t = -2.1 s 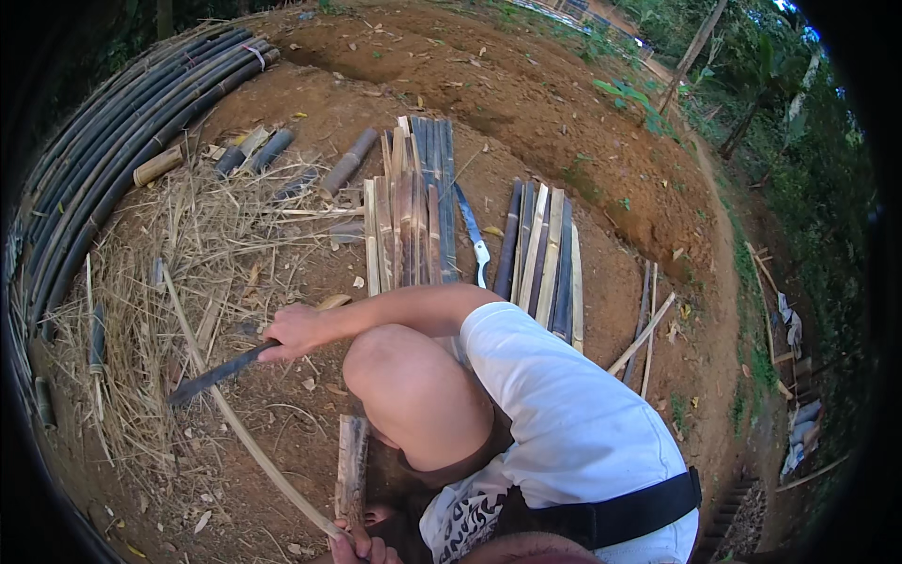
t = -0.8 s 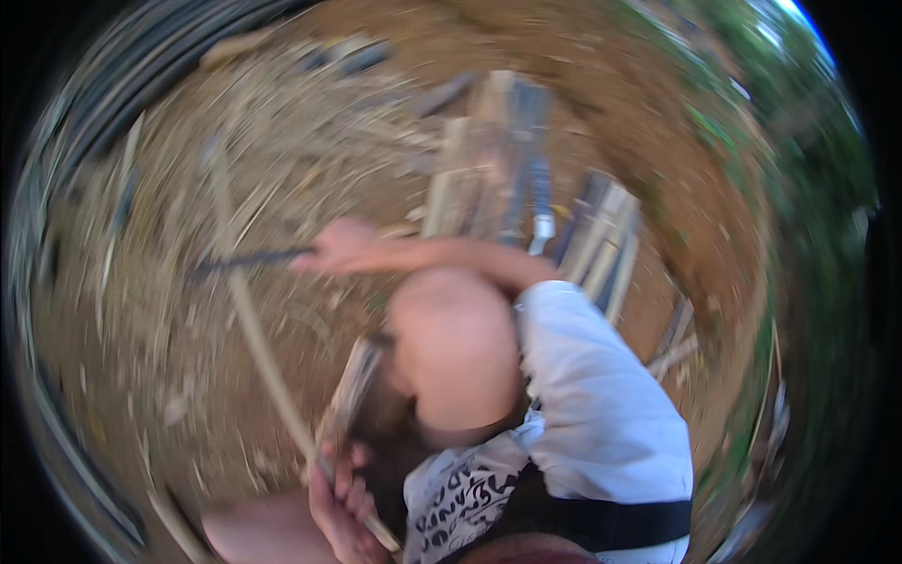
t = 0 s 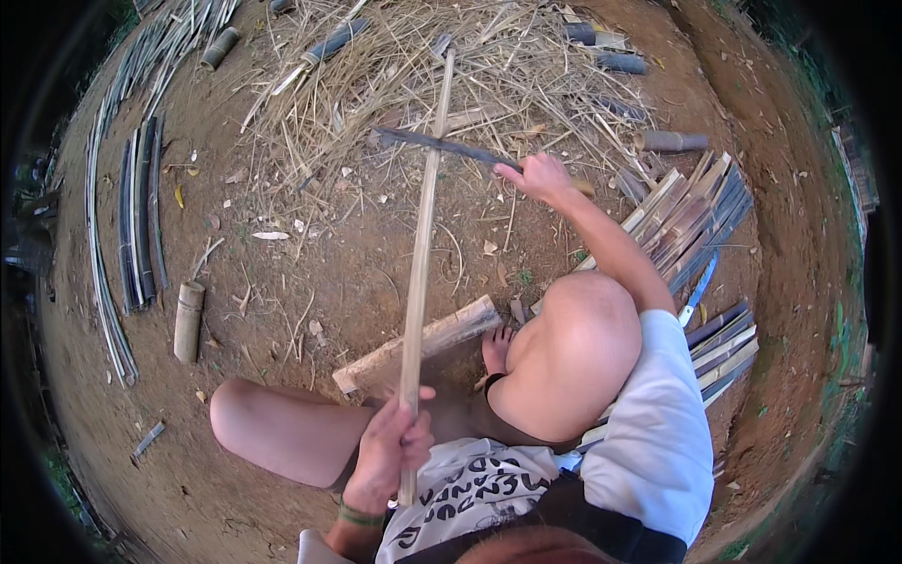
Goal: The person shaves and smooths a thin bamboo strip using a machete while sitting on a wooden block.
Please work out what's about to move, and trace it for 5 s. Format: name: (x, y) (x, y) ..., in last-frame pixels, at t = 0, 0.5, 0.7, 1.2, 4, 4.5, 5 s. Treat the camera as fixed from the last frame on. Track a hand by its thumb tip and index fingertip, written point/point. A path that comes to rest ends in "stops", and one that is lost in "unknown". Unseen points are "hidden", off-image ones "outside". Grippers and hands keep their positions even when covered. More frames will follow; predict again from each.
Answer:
machete with wooden handle: (476, 154) (522, 133) (462, 179) (414, 224) (325, 312) (373, 272) (378, 275)
long thin bamboo strip: (421, 254) (398, 263) (395, 265) (391, 261) hidden hidden (258, 338)
left hand: (407, 402)/(429, 394) (383, 427)/(408, 421) (375, 421)/(402, 414) (380, 418)/(406, 418) unknown
right hand: (497, 172)/(526, 181) (528, 127)/(548, 155) (499, 200)/(522, 212) (448, 213)/(480, 211) (392, 362)/(411, 348) (421, 312)/(436, 322) (435, 325)/(454, 328)

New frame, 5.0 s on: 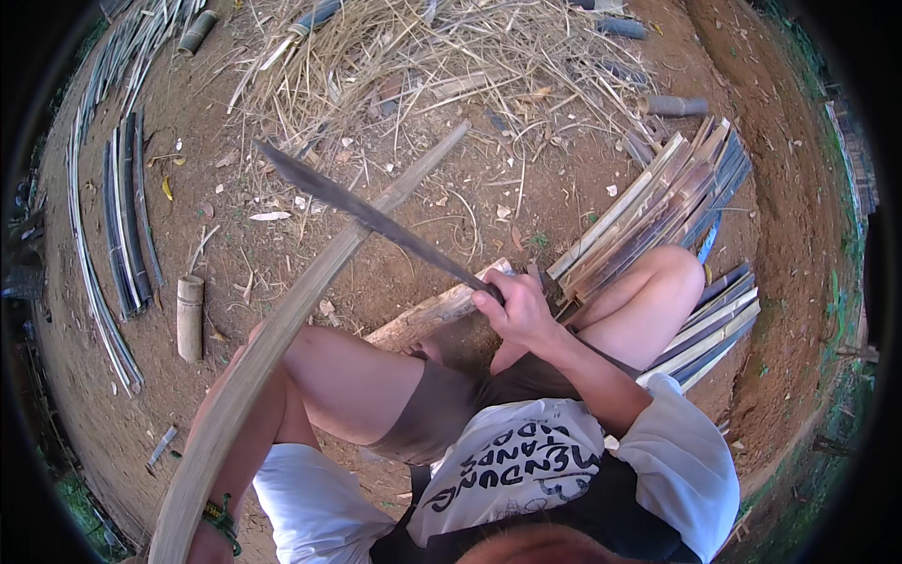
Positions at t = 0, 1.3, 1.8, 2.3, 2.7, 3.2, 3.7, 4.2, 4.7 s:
machete with wooden handle: (409, 241) (515, 193) (489, 208) (515, 187) (461, 107) (590, 22) (601, 3) outside (594, 4)
long thin bamboo strip: (289, 317) hidden hidden hidden (378, 196) (423, 58) (515, 118) (501, 142) (485, 194)
right hand: (473, 293)/(487, 295) (515, 205)/(527, 230) (491, 220)/(501, 238) (504, 199)/(513, 226) (437, 143)/(434, 164) (529, 9)/(525, 22) (543, 26)/(561, 37) (523, 44)/(547, 57) (567, 46)/(565, 65)

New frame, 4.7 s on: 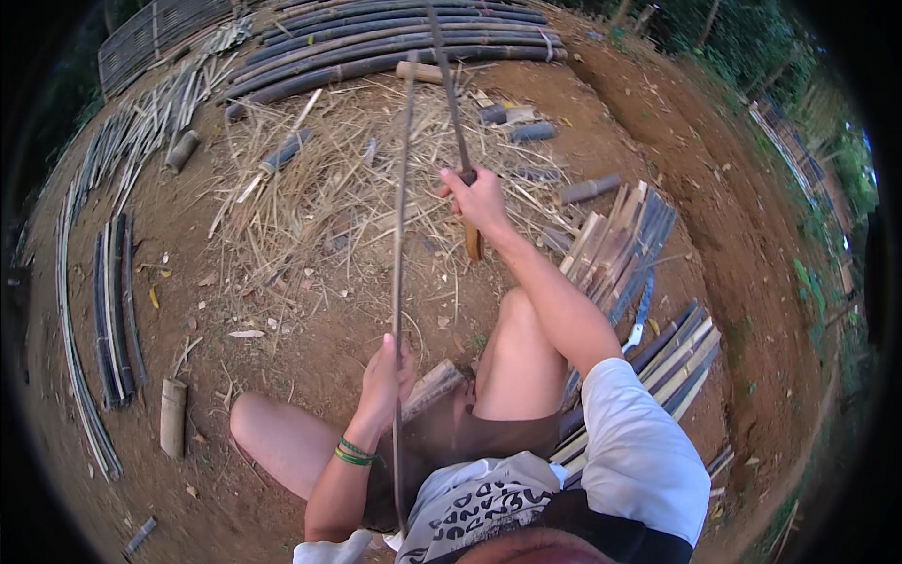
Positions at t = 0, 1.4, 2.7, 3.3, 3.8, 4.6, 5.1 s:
machete with wooden handle: (458, 130) (418, 217) (416, 213) (384, 303) (394, 311) (425, 179) (390, 183)
long thin bamboo strip: (397, 303) (368, 323) (368, 278) (360, 329) (362, 310) (382, 321) (355, 289)
left hand: (382, 335)/(404, 354) (367, 331)/(384, 341) (356, 316)/(372, 325) (357, 335)/(376, 343) (366, 345)/(381, 358) (385, 356)/(398, 366) (334, 287)/(370, 302)
right hand: (441, 173)/(447, 187) (451, 236)/(460, 228) (452, 242)/(463, 235) (441, 291)/(446, 287) (449, 279)/(454, 277) (465, 208)/(468, 207) (453, 202)/(457, 203)

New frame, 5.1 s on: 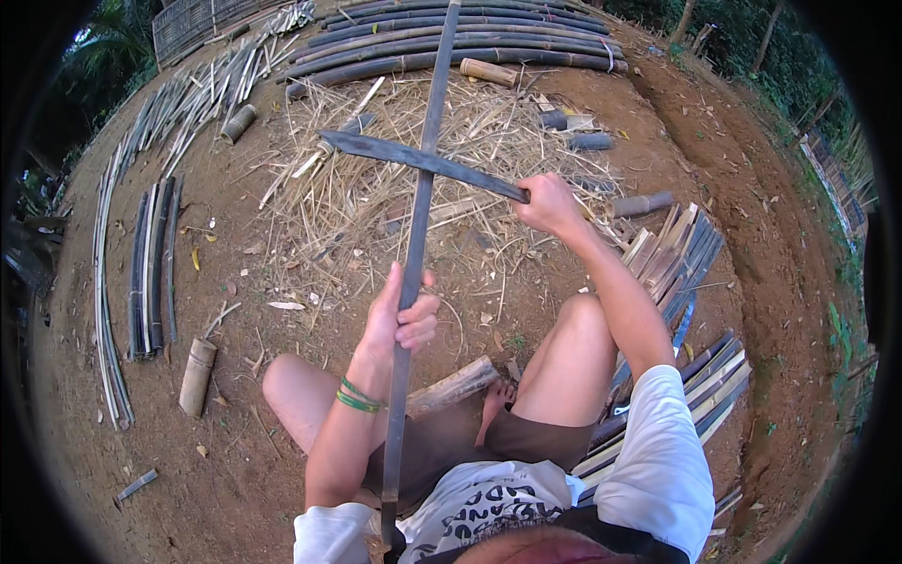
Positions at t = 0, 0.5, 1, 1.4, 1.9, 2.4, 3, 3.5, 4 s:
machete with wooden handle: (458, 172) (424, 168) (498, 108) (449, 136) (423, 219) (497, 118) (401, 236) (415, 251) (485, 99)
long thin bamboo strip: (414, 268) (378, 245) (422, 289) (422, 302) (413, 279) (433, 296) (381, 273) (392, 293) (405, 325)
left hand: (393, 264)/(427, 283) (349, 272)/(381, 299) (392, 368)/(422, 382) (419, 311)/(425, 328) (418, 311)/(413, 321) (427, 358)/(419, 362) (394, 354)/(391, 359) (398, 375)/(394, 383) (403, 415)/(400, 425)
right hand: (518, 199)/(522, 201) (474, 205)/(481, 210) (463, 178)/(467, 190) (459, 205)/(470, 220) (491, 227)/(491, 228) (523, 172)/(526, 172) (479, 230)/(482, 229) (481, 215)/(479, 212) (519, 136)/(522, 135)

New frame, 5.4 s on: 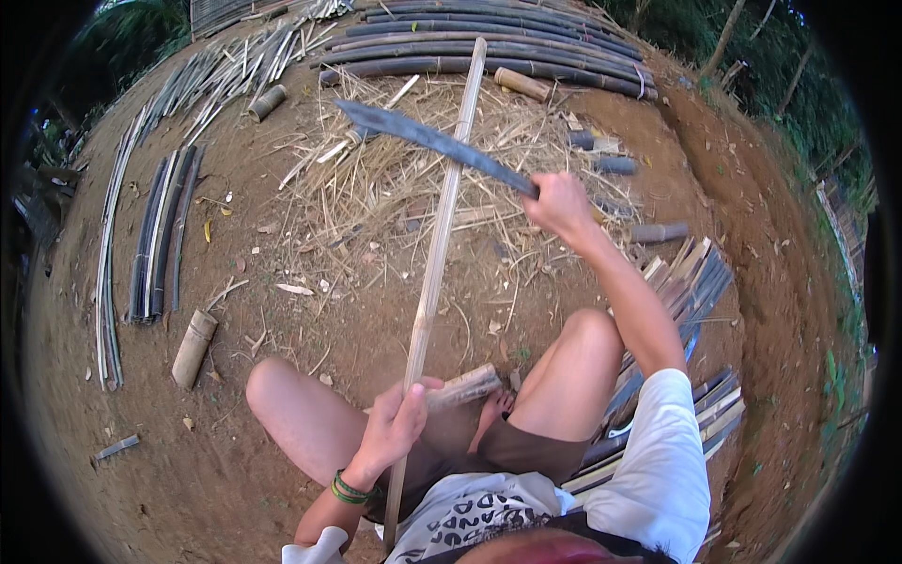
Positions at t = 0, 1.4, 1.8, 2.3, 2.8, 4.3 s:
machete with wooden handle: (472, 158) (530, 147) (554, 159) (567, 172) (448, 289) (443, 220)
long thin bamboo strip: (428, 296) (448, 328) (455, 338) (456, 345) (430, 310) (405, 301)
left hand: (415, 384)/(436, 385) (420, 438)/(436, 442) (419, 440)/(436, 448) (420, 449)/(437, 458) (411, 401)/(442, 417) (400, 362)/(428, 378)
right hand: (525, 208)/(526, 208) (563, 184)/(564, 185) (583, 192)/(588, 189) (582, 202)/(586, 201) (522, 283)/(519, 277) (507, 242)/(509, 240)

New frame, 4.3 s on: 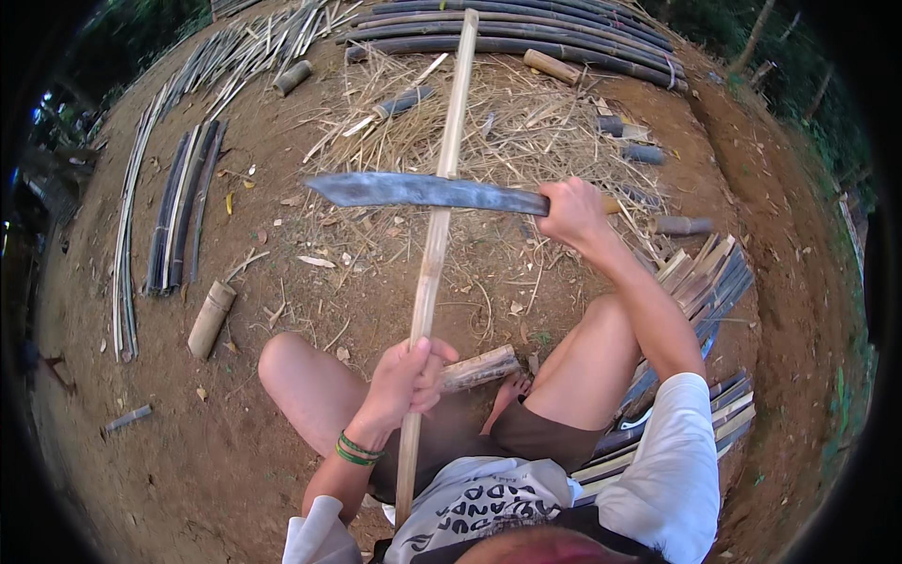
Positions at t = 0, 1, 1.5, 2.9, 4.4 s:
machete with wooden handle: (472, 196) (456, 245) (476, 189) (527, 148) (618, 83)
long thin bamboo strip: (430, 275) (439, 278) (438, 282) (450, 292) (313, 195)
left hand: (421, 337)/(448, 356) (428, 336)/(452, 359) (428, 343)/(449, 366) (429, 389)/(442, 414) (284, 287)/(273, 291)
right hand: (536, 223)/(538, 220) (532, 241)/(536, 242) (539, 218)/(539, 220) (568, 196)/(567, 200) (583, 127)/(574, 138)

